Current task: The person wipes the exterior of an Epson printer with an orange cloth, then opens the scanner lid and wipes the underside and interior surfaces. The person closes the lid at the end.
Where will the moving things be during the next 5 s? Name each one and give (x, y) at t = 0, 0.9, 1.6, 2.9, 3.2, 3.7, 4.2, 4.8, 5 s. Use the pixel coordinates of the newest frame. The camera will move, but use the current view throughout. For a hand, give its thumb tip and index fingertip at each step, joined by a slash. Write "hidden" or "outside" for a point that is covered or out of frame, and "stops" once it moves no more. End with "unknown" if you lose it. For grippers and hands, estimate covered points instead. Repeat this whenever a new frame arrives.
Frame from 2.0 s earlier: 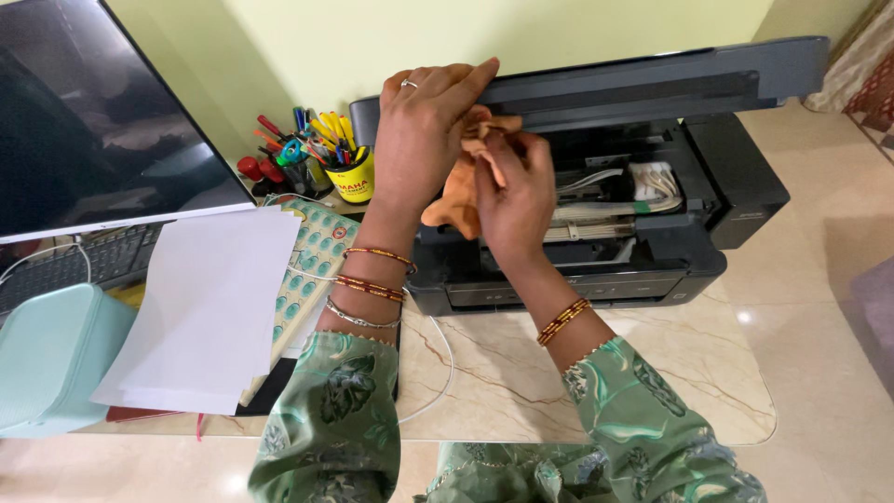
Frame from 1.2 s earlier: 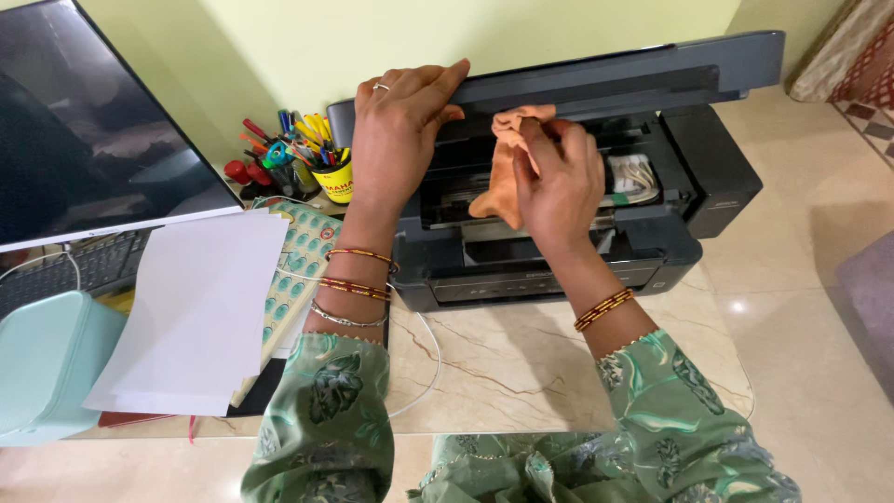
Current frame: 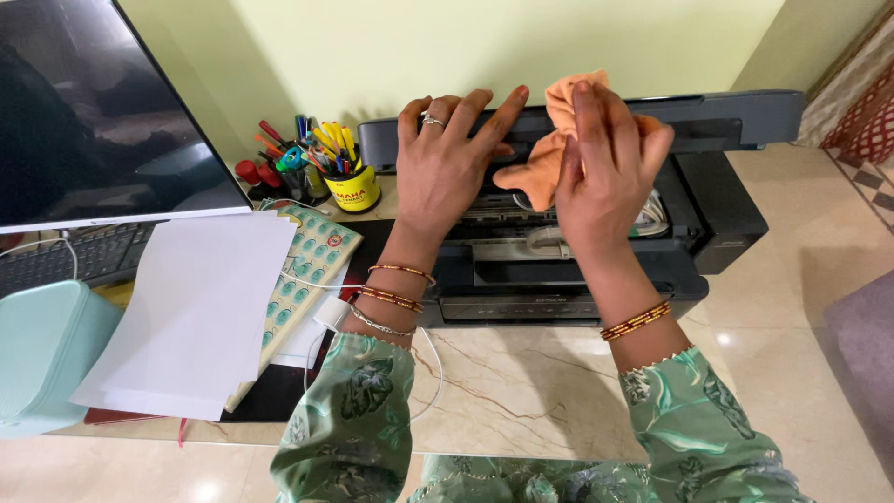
orange cloth: (556, 140) (558, 156) (550, 155) (640, 169) (637, 173) (524, 191) (584, 190) (466, 196) (502, 184)
left hand: (507, 142)/(521, 85) (505, 144)/(520, 85) (503, 142)/(517, 84) (506, 141)/(515, 80) (505, 139)/(517, 78) (505, 135)/(516, 72) (506, 126)/(515, 65) (505, 123)/(514, 67) (497, 126)/(511, 62)
right hand: (573, 133)/(571, 93) (589, 153)/(577, 115) (570, 145)/(565, 114) (670, 161)/(724, 128) (666, 163)/(720, 130) (543, 191)/(557, 141) (603, 188)/(630, 149) (470, 180)/(489, 148) (526, 167)/(534, 145)

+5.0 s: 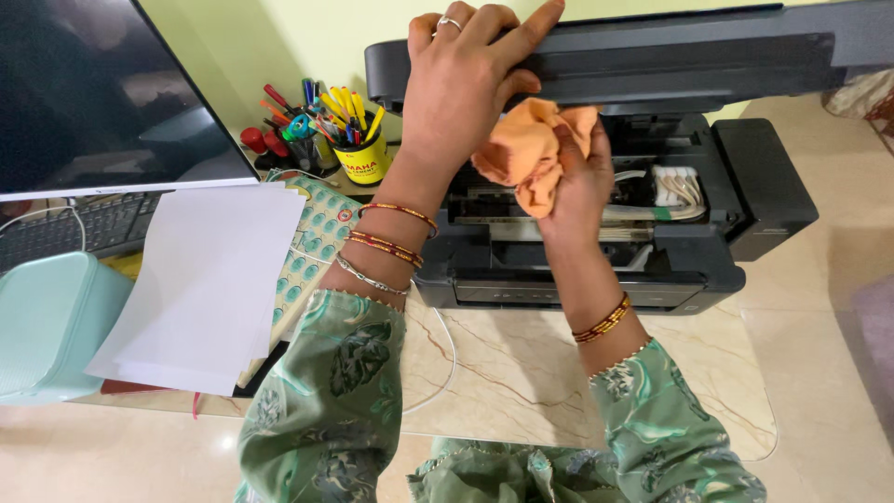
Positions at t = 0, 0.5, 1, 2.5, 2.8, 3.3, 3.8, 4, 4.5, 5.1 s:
orange cloth: (531, 148) (545, 148) (507, 122) (516, 132) (532, 132) (559, 129) (526, 132) (545, 135) (578, 136) (590, 156)
dark gray printer scanner lid: (637, 59) (620, 71) (596, 68) (596, 72) (598, 69) (592, 78) (579, 69) (574, 74) (574, 73) (602, 75)
left hand: (532, 77)/outside (459, 104)/(508, 61) (445, 98)/(492, 53) (442, 97)/(487, 54) (444, 100)/(491, 58) (433, 115)/(462, 88) (427, 109)/(467, 90) (428, 106)/(467, 89) stops
right hand: (559, 128)/(570, 103) (578, 129)/(584, 110) (491, 154)/(474, 127) (517, 166)/(492, 137) (480, 146)/(454, 118) (503, 146)/(478, 114) (473, 148)/(447, 122) (497, 150)/(484, 124) (532, 146)/(500, 113) (610, 144)/(601, 110)

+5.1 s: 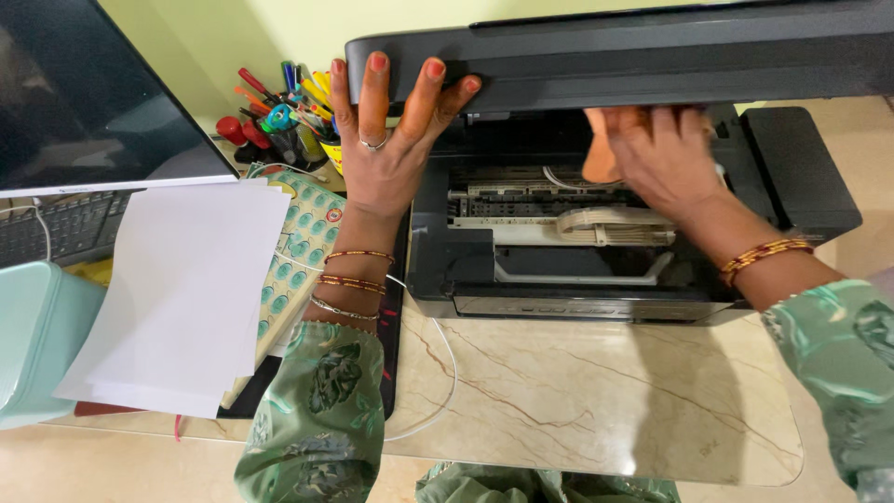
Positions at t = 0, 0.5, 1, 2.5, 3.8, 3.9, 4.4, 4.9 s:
orange cloth: (603, 148) (535, 138) (598, 142) (694, 150) (587, 117) (558, 114) (564, 121) (523, 133)
dark gray printer scanner lid: (626, 59) (626, 55) (632, 50) (630, 49) (639, 49) (642, 48) (644, 61) (632, 66)
left hand: (421, 95)/(466, 80) (426, 109)/(459, 83) (412, 108)/(459, 79) (412, 108)/(453, 71) (415, 101)/(452, 67) (412, 106)/(453, 68) (412, 107)/(453, 71) (413, 113)/(455, 76)
right hand: (626, 134)/(616, 95) (523, 151)/(504, 118) (621, 135)/(609, 95) (719, 127)/(704, 87) (597, 136)/(601, 101) (580, 134)/(574, 98) (588, 137)/(572, 98) (482, 147)/(470, 117)

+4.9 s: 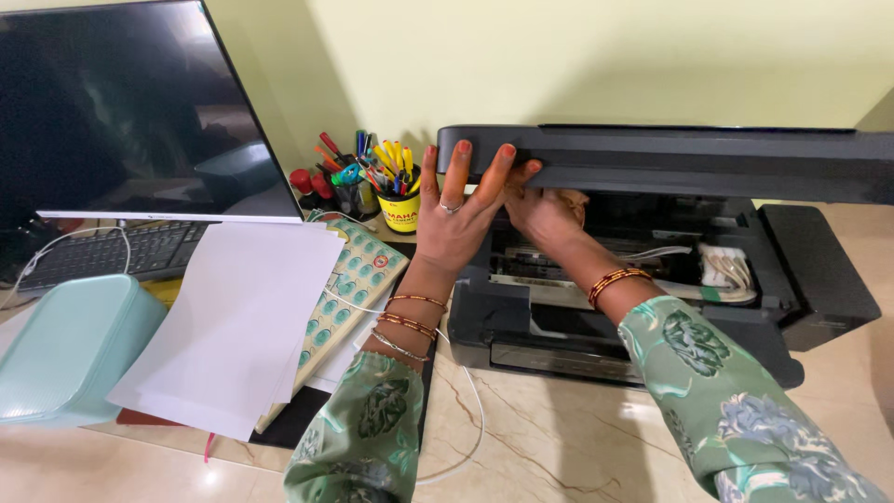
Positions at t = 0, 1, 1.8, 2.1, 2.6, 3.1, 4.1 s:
orange cloth: (568, 204) (668, 233) (570, 238) (618, 205) (540, 252) (485, 247) (479, 250)
left hand: (491, 180)/(535, 156) (489, 178)/(533, 156) (505, 179)/(544, 154) (504, 183)/(543, 152) (504, 186)/(544, 156) (507, 181)/(544, 152) (511, 176)/(548, 157)
right hand: (530, 212)/(522, 185) (702, 219)/(708, 187) (590, 253)/(578, 227) (599, 222)/(590, 207) (537, 235)/(508, 215) (508, 260)/(481, 255) (483, 286)/(479, 285)

